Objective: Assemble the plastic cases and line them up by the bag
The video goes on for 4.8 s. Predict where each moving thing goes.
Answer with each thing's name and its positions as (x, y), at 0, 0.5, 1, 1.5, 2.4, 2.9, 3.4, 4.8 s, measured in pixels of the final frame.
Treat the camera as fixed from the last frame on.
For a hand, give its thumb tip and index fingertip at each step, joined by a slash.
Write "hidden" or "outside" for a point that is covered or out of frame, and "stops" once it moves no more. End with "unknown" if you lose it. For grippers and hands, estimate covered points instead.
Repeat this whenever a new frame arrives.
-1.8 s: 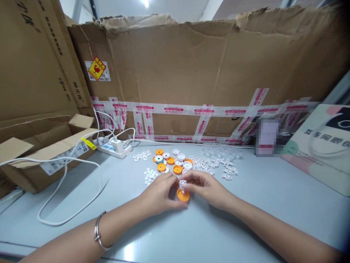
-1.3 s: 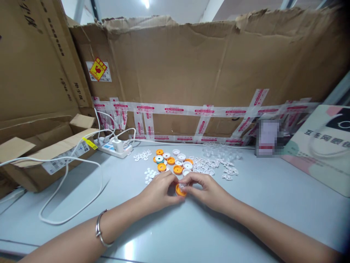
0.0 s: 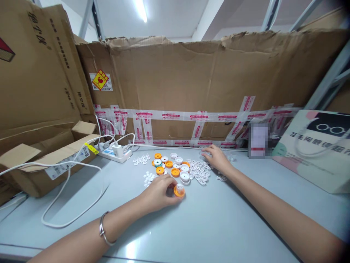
orange round plastic case: (179, 192) (179, 192) (179, 188) (180, 185) (181, 184) (175, 173) (177, 174) (176, 176)
clear plastic cover: hidden (200, 152) (182, 182) (181, 178) (182, 177) (175, 168) (177, 170) (176, 173)
left hand: (181, 198)/(178, 191) (180, 197)/(177, 191) (180, 196)/(180, 187) (183, 193)/(184, 185) (185, 192)/(184, 186) (178, 179)/(177, 175) (180, 181)/(176, 177) (180, 183)/(177, 177)
right hand: (204, 153)/(202, 152) (199, 153)/(198, 150) (183, 185)/(178, 180) (185, 182)/(180, 180) (182, 180)/(183, 177) (183, 174)/(180, 173) (181, 178)/(174, 175) (180, 181)/(179, 177)

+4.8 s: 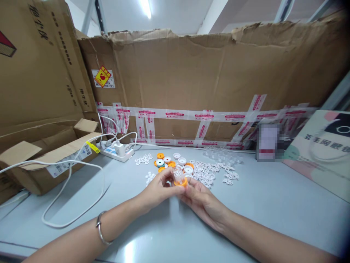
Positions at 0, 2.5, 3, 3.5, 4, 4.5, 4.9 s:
orange round plastic case: (181, 183) hidden (285, 170) stops
clear plastic cover: (179, 177) hidden (286, 164) stops
orange round plastic case: (163, 171) (163, 171) (163, 171) (163, 171) (162, 168) (187, 180) (186, 194)
left hand: (184, 188)/(181, 181) (138, 161)/(139, 162) (180, 189)/(183, 193) (183, 201)/(188, 202) (183, 202)/(187, 201) (182, 204)/(182, 197) (184, 202)/(183, 196)

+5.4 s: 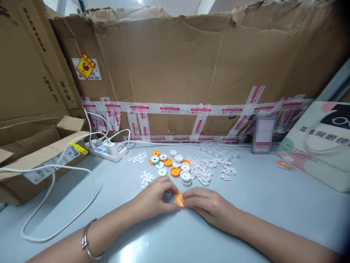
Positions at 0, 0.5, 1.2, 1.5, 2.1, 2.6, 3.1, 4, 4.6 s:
left hand: (180, 208)/(179, 197) (155, 183)/(157, 179) (131, 169)/(133, 171) (131, 170)/(132, 171) (133, 171)/(132, 172) (138, 168)/(137, 169) (180, 194)/(178, 199) (180, 199)/(178, 202) (181, 200)/(176, 203)

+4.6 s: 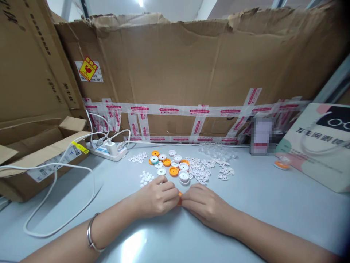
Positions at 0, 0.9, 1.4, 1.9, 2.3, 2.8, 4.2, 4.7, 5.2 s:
left hand: (178, 197)/(173, 201) (176, 199)/(175, 200) (176, 206)/(175, 203) (177, 209)/(172, 207) (178, 202)/(175, 201) (175, 180)/(183, 178) (144, 173)/(146, 174) stops

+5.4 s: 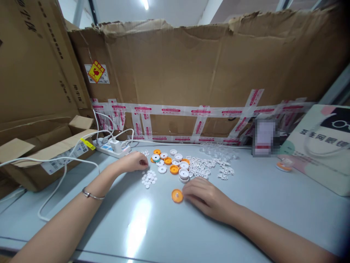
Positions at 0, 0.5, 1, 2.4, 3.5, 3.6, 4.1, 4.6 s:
small white plastic gear: hidden hidden hidden hidden (187, 182) (187, 182) (181, 189) (179, 192)
left hand: (148, 167)/(147, 168) (170, 193)/(175, 197) (171, 195)/(174, 198) (141, 172)/(144, 172) (183, 184)/(186, 187) (183, 184)/(186, 187) (179, 209)/(179, 189) (180, 202)/(178, 194)
right hand: (189, 196)/(183, 198) (184, 200)/(177, 192) (183, 200)/(175, 196) (183, 203)/(178, 197) (187, 186)/(183, 183) (188, 186)/(183, 183) (186, 193)/(182, 194) (184, 197)/(180, 198)

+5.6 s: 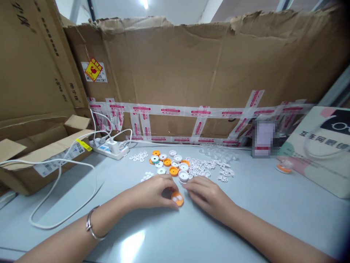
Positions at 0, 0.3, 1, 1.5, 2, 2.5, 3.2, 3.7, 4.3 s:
white round plastic lid: (184, 176) (183, 176) (188, 177) (181, 189) (177, 189) (177, 191) (179, 195) stops
left hand: (180, 206)/(179, 197) (179, 199)/(179, 191) (183, 186)/(186, 170) (182, 191)/(180, 189) (178, 187)/(174, 190) (178, 190)/(174, 191) (177, 197)/(179, 201) (172, 198)/(177, 206) (169, 198)/(176, 206)
right hand: (190, 191)/(182, 190) (190, 180)/(184, 177) (195, 177)/(193, 182) (185, 185)/(185, 184) (182, 208)/(183, 190) (181, 203)/(185, 190) stops

